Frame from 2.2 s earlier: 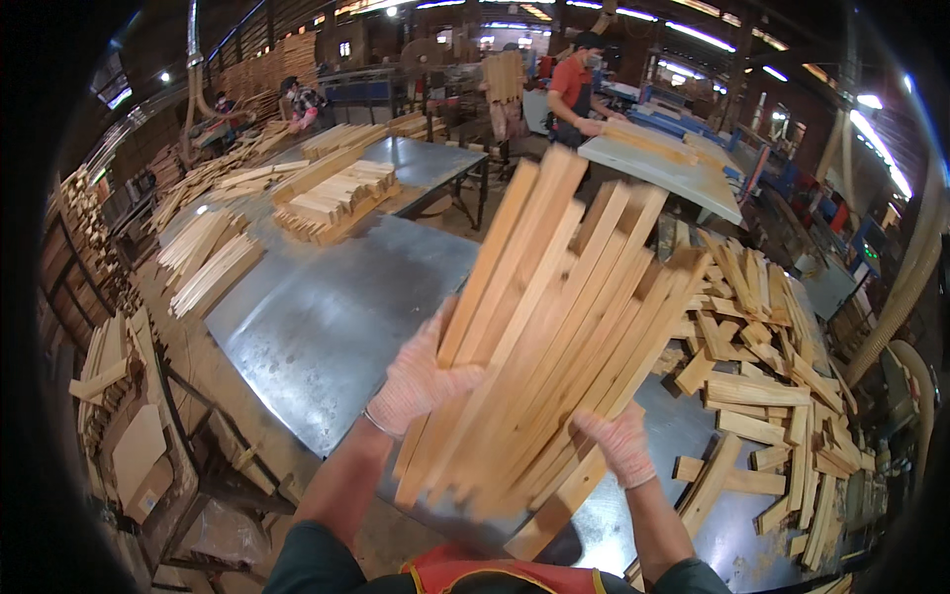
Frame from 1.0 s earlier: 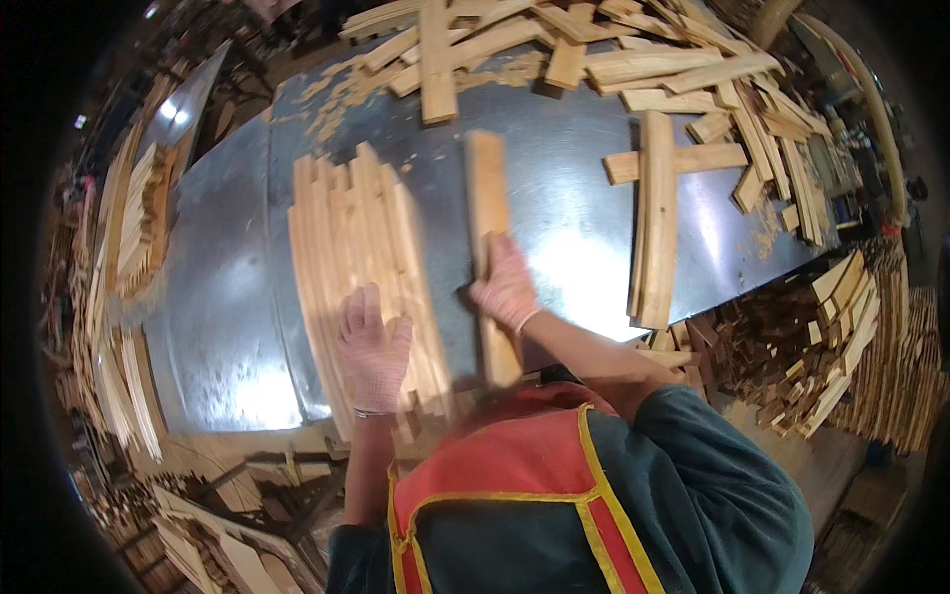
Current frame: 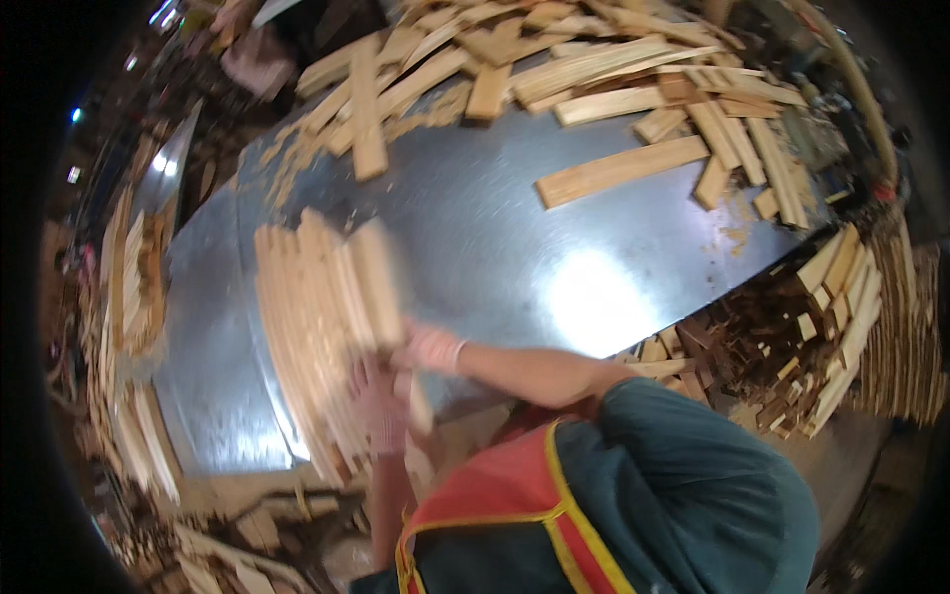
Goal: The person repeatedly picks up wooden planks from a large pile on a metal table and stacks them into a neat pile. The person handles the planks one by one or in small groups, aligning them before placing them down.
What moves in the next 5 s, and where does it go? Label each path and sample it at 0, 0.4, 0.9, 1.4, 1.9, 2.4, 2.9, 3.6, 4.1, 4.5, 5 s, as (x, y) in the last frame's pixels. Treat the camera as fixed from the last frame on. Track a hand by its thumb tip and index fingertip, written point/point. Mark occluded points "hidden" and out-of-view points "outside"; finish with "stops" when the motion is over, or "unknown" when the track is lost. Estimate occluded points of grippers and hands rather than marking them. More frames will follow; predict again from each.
pair of wooden planks: (382, 312) (378, 335) (378, 335) (378, 335) (378, 335) (378, 335) (378, 335) hidden hidden hidden hidden
wooden plank: (623, 171) (629, 162) (616, 204) (575, 222) (438, 296) (400, 339) (400, 339) hidden hidden hidden hidden
wooden plank: hidden (620, 103) (620, 103) (584, 125) (549, 246) (468, 255) (464, 260) (395, 320) (402, 337) stops
wooden plank: hidden hidden hidden hidden (671, 87) (671, 87) (616, 143) (597, 213) stops
wooden plank: hidden hidden hidden hidden (636, 79) (636, 79) (593, 97) (595, 218) outside hidden hidden
wooden plank: hidden hidden hidden hidden hidden hidden hidden (685, 104) (685, 104) (663, 108) (664, 194)
left hand: (403, 379)/(367, 356) (421, 383)/(381, 353) (547, 307)/(527, 249) (549, 314)/(520, 285) (453, 399)/(428, 378) (475, 341)/(437, 314) (484, 340)/(432, 316) (422, 391)/(388, 372) (522, 350)/(498, 314) (556, 330)/(542, 291) (555, 323)/(545, 283)
right hand: (400, 358)/(407, 331) (537, 222)/(532, 199) (564, 232)/(567, 212) (602, 105)/(598, 103) (542, 241)/(537, 229) (533, 235)/(526, 230) (623, 172)/(623, 136) (577, 331)/(571, 326) (617, 48)/(609, 38) (651, 111)/(648, 117) (641, 271)/(636, 259)

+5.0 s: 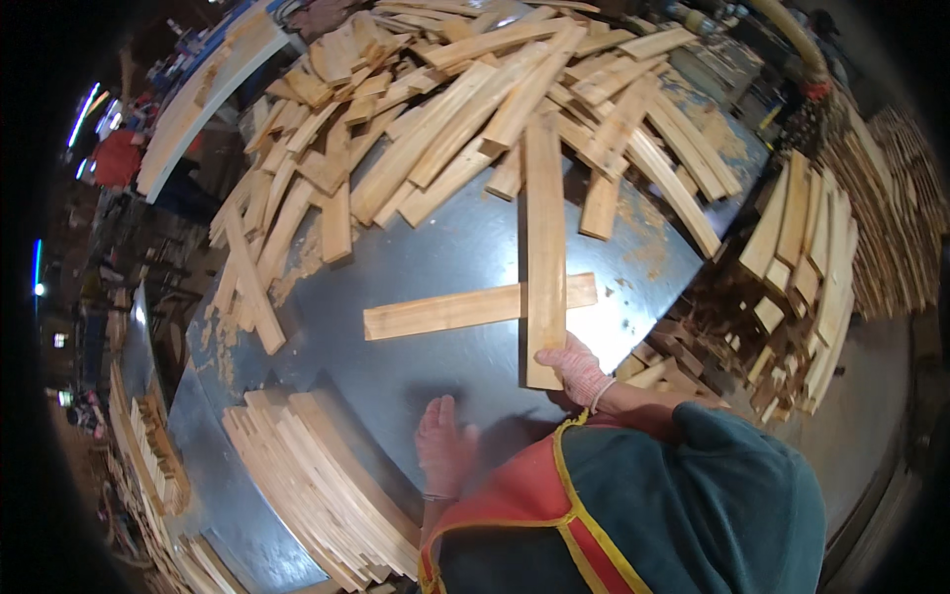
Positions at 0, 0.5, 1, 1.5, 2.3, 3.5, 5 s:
wooden plank: (478, 306) (478, 306) (478, 306) (503, 324) (375, 446) hidden hidden
wooden plank: (545, 249) (778, 227) (762, 223) (768, 220) (768, 220) hidden hidden
knotty wooden plank: (620, 126) (620, 126) (620, 126) (617, 130) (499, 333) (371, 481) hidden
wooden plank: hidden hidden hidden hidden hidden (344, 331) (537, 342)
wooden plank: (671, 190) (671, 190) (671, 190) (671, 190) (671, 190) hidden (677, 153)
left hand: (471, 430)/(447, 400) (484, 436)/(471, 403) (483, 368)/(475, 330) (485, 368)/(471, 333) (420, 497)/(386, 485) (476, 431)/(443, 422) (496, 371)/(465, 339)
right hand: (540, 352)/(536, 335) (735, 340)/(740, 325) (765, 230)/(771, 206) (594, 167)/(583, 145) (590, 358)/(580, 322) (382, 252)/(366, 240) (661, 165)/(687, 151)

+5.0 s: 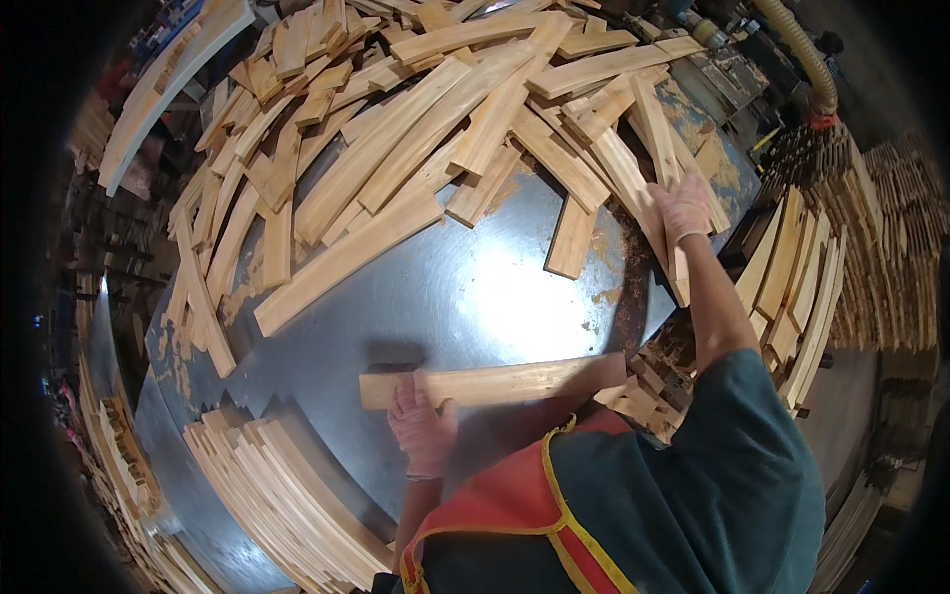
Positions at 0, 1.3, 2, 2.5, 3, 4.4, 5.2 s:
wooden plank: (490, 386) (312, 482) (325, 496) (325, 496) hidden hidden hidden
wooden plank: (663, 178) (493, 365) (495, 396) (346, 422) (329, 494) (329, 494) hidden
wooden plank: (631, 186) (522, 271) (427, 329) stops
knotty wooden plank: (612, 101) (612, 101) (617, 116) (380, 381) (171, 199) hidden hidden
wooden plank: hidden hidden hidden hidden hidden (548, 259) (345, 422)
left hand: (448, 407)/(416, 376) (355, 510)/(321, 500) (485, 429)/(467, 397) (399, 495)/(376, 483) (412, 469)/(381, 460) (370, 517)/(340, 515) (391, 488)/(362, 475)
right hand: (645, 194)/(677, 179) (607, 216)/(617, 207) (629, 126)/(617, 134) (458, 432)/(446, 407) (284, 190)/(283, 181) (550, 253)/(563, 227) (397, 220)/(394, 204)

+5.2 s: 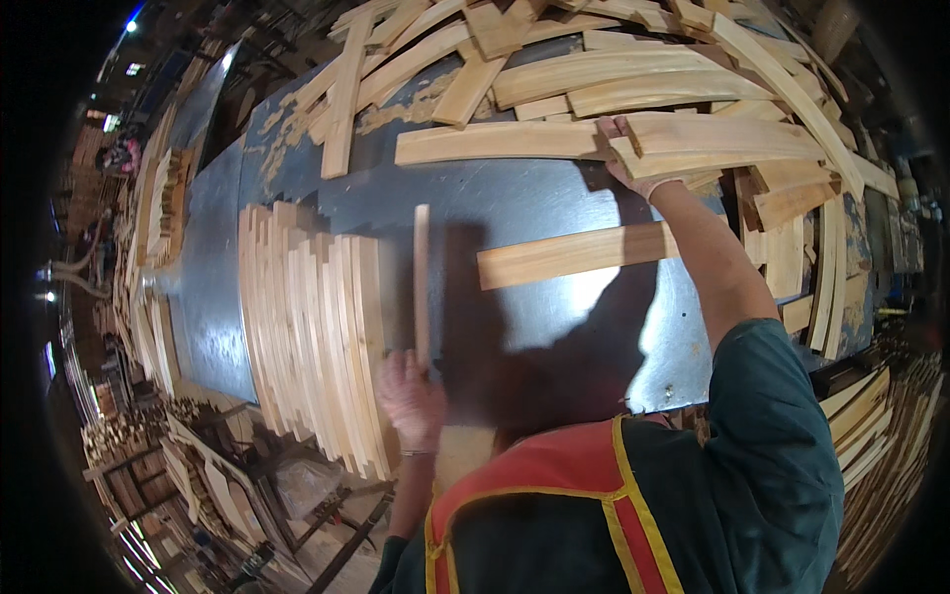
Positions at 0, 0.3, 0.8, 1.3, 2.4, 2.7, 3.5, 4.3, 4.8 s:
wooden plank: (512, 143) (481, 198) (405, 299) (387, 319) (369, 390) (369, 390) hidden hidden hidden
wooden plank: (576, 254) (576, 254) (576, 254) (576, 254) (593, 349) (551, 367) (551, 367) (551, 367) (558, 359)
wooden plank: (422, 290) (385, 327) (390, 338) hidden hidden hidden hidden hidden hidden
pair of wooden planks: (712, 144) (712, 144) (712, 144) (553, 158) (535, 293) (478, 361) (396, 327) stops
wooden plank: hidden hidden hidden (685, 185) (628, 311) (542, 340) (413, 332) (421, 348) (422, 342)
long wooden plank: hidden hidden hidden hidden (659, 143) (659, 143) (498, 163) (541, 180) (541, 180)
left hand: (426, 377)/(407, 349) (419, 375)/(385, 350) (427, 385)/(407, 364) (401, 393)/(373, 368) (473, 397)/(472, 367) (449, 473)/(456, 451) (430, 407)/(402, 383) (443, 408)/(411, 380) (437, 408)/(414, 375)
right hand: (598, 143)/(599, 127) (550, 267)/(539, 249) (530, 348)/(523, 328) (494, 179)/(495, 124) (648, 274)/(679, 269) (538, 316)/(559, 284) (556, 172)/(537, 133) (459, 417)/(459, 395) (584, 328)/(575, 290)

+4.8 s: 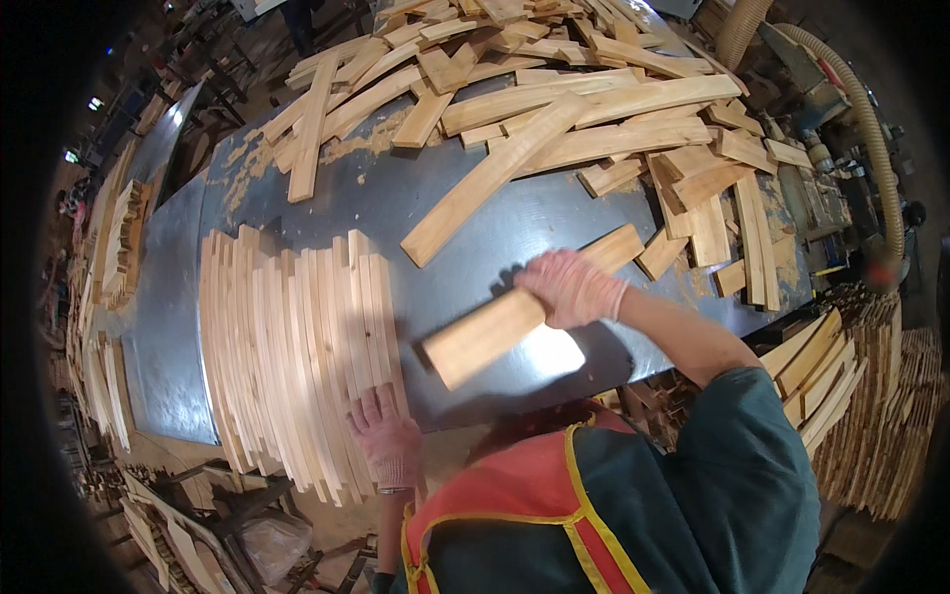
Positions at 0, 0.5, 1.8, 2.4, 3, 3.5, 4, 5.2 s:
wooden plank: (527, 309) (580, 191) (393, 413) hidden hidden hidden hidden hidden
long wooden plank: (490, 178) (503, 161) (347, 404) (642, 227) (827, 414) hidden hidden hidden
wooden plank: hidden hidden (572, 234) (572, 234) (624, 184) (481, 272) (414, 370) hidden
wooden plank: hidden hidden hidden hidden (621, 134) (587, 135) (539, 161) hidden
bundle of wooden planks: hidden hidden hidden hidden hidden hidden (376, 386) (428, 342)
left hand: (406, 417)/(380, 382) (459, 249)/(427, 221) (393, 468)/(378, 450) (468, 313)/(451, 269) (553, 252)/(551, 226) (460, 395)/(448, 380) (392, 478)/(355, 483) (410, 342)/(374, 342)
right hand: (541, 309)/(527, 278) (600, 156)/(591, 161) (445, 354)/(419, 311) (667, 313)/(667, 297) (826, 399)/(838, 393) (608, 153)/(603, 122) (544, 189)/(540, 168) (449, 293)/(466, 286)

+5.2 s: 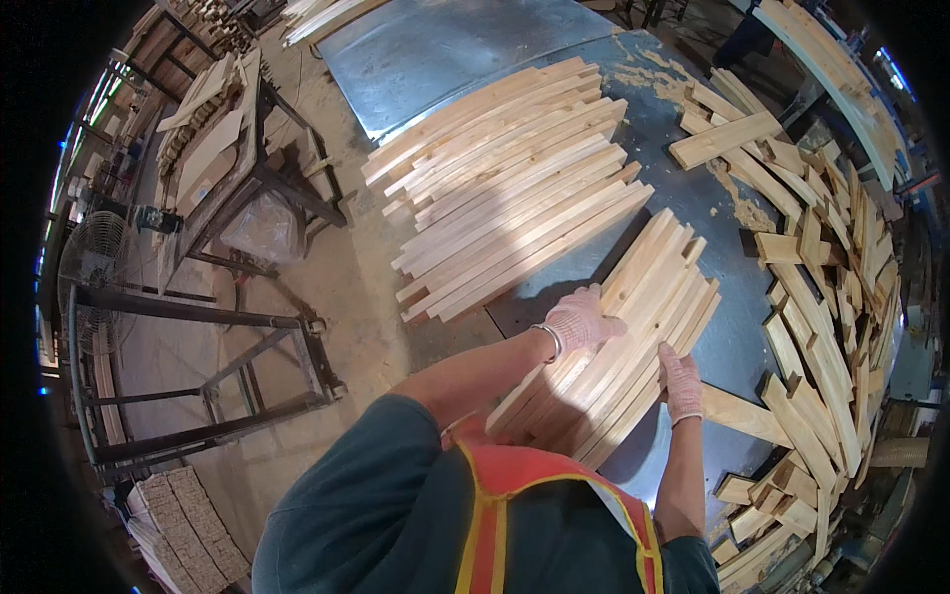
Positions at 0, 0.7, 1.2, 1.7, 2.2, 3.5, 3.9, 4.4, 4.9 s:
bundle of wooden planks: (616, 342) (659, 327) (604, 302) (621, 284) (533, 183) (455, 96) (455, 96) (479, 123) (467, 113)
wooden plank: hidden hidden hidden hidden (575, 199) (594, 181) (557, 228) (581, 224) (489, 138)
left hand: (621, 331)/(590, 288) (604, 295)/(631, 232) (512, 303)/(537, 274) (565, 342)/(576, 331) (500, 265)/(515, 252) (349, 57)/(368, 75) (371, 102)/(381, 72) (417, 202)/(430, 197) (404, 135)/(404, 108)
right hand: (666, 344)/(665, 349) (664, 391)/(687, 364) (593, 371)/(621, 362) (621, 317)/(628, 330) (542, 198)/(551, 225) (624, 132)/(622, 143) (595, 189)/(609, 195) (633, 170)/(647, 179) (493, 114)/(508, 133)

